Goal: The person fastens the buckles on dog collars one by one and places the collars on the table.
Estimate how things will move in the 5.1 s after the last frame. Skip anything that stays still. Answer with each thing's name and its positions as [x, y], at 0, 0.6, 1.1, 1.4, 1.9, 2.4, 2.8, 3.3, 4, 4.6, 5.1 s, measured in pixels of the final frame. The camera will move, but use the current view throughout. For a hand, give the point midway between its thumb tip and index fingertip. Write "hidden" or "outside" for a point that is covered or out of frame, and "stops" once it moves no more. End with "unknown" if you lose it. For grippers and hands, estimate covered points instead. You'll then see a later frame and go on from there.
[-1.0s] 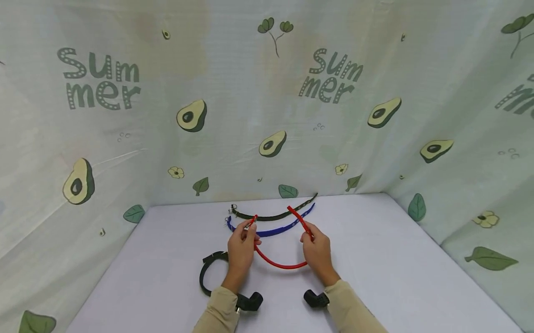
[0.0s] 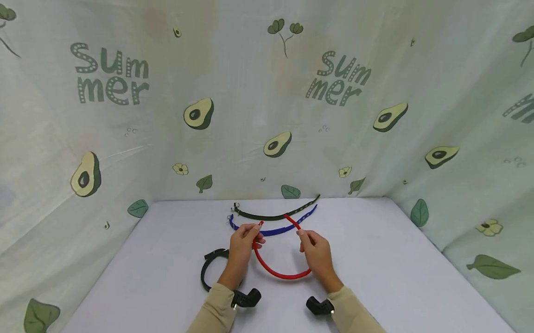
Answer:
red dog collar: [288, 277] [286, 282] [287, 286] [287, 286] [287, 286] [287, 287] [286, 287] [286, 285] [288, 287] [291, 289] [291, 284]
left hand: [260, 228] [265, 226] [268, 228] [268, 226] [272, 228] [275, 229] [272, 228] [275, 229] [282, 232] [287, 233] [281, 227]
right hand: [300, 236] [293, 242] [291, 245] [292, 245] [290, 246] [291, 246] [289, 245] [288, 244] [287, 244] [285, 240] [289, 243]

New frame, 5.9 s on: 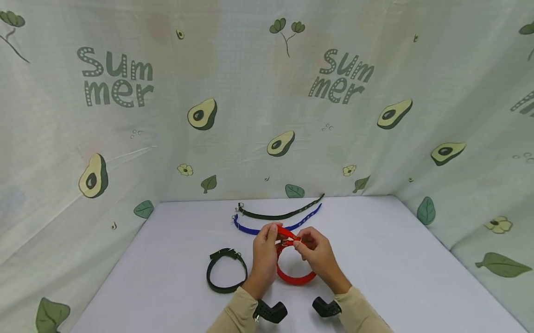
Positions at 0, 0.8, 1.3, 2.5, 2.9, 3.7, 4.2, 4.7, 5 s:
red dog collar: [296, 281] [298, 276] [298, 277] [292, 277] [290, 278] [291, 275] stops
left hand: [280, 226] [299, 237] [298, 235] [296, 234] [294, 233] stops
right hand: [296, 243] [307, 233] [306, 228] [304, 227] [304, 229] [303, 225] [302, 230] stops

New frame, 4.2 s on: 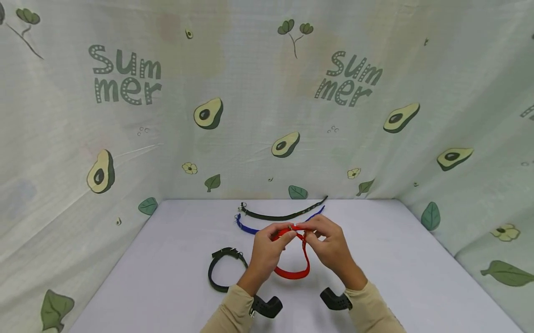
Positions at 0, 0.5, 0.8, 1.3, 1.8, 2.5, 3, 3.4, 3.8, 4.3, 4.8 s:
red dog collar: [292, 276] [291, 274] [290, 274] [294, 278] [299, 274] [300, 270] [302, 269] [305, 272] [305, 274] [306, 275] [303, 266]
left hand: [296, 232] [296, 232] [295, 231] [293, 229] [293, 228] [285, 221] [299, 233] [305, 232] [306, 233] [308, 235] [305, 232]
right hand: [306, 232] [304, 233] [302, 232] [299, 231] [296, 233] [301, 233] [305, 228] [308, 223] [312, 220] [315, 220] [309, 221]

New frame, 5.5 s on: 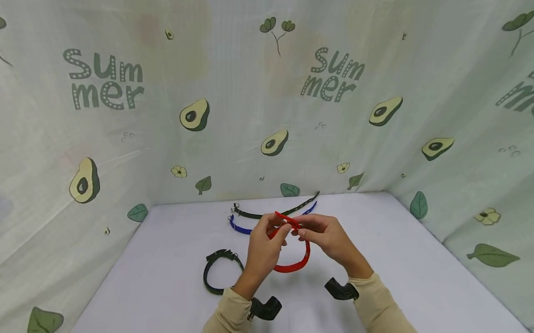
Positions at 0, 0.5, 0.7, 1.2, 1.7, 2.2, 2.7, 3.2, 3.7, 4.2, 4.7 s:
right hand: [298, 230] [300, 225] [299, 225] [300, 223] [300, 223] [300, 226] [298, 229] [299, 226] [299, 230] [294, 228] [287, 234]

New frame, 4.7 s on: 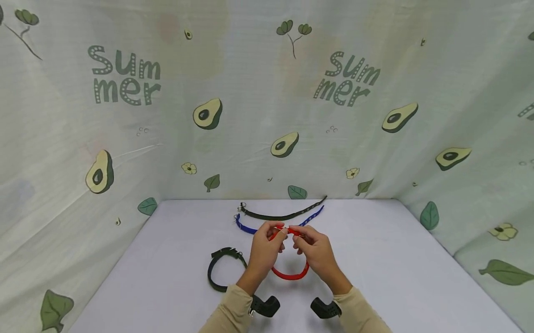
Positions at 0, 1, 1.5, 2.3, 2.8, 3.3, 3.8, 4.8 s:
red dog collar: [290, 277] [295, 290] [285, 284] [277, 288] [274, 293] stops
blue dog collar: [255, 231] [255, 231] [255, 231] [255, 231] [255, 231] [255, 231] [255, 231] [280, 232]
left hand: [287, 229] [283, 249] [272, 248] [262, 258] [257, 264] [255, 266] [256, 254] [255, 234]
right hand: [293, 236] [290, 245] [294, 249] [291, 265] [287, 269] [285, 269] [303, 253] [309, 224]

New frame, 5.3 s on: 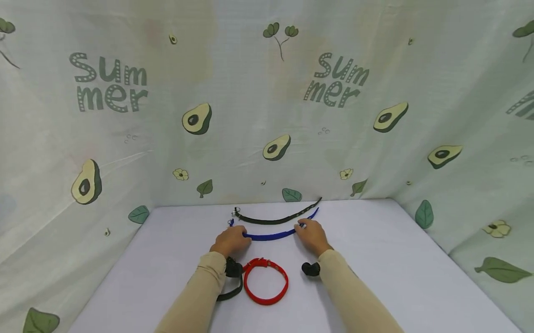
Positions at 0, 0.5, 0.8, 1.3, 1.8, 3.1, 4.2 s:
blue dog collar: [273, 237] [274, 240] [277, 245] [280, 258] [289, 266] [297, 294] [303, 297]
left hand: [248, 243] [248, 242] [254, 242] [254, 238] [261, 235] [268, 249] [282, 247]
right hand: [299, 226] [300, 233] [303, 236] [309, 241] [317, 246] [313, 253] [308, 255]

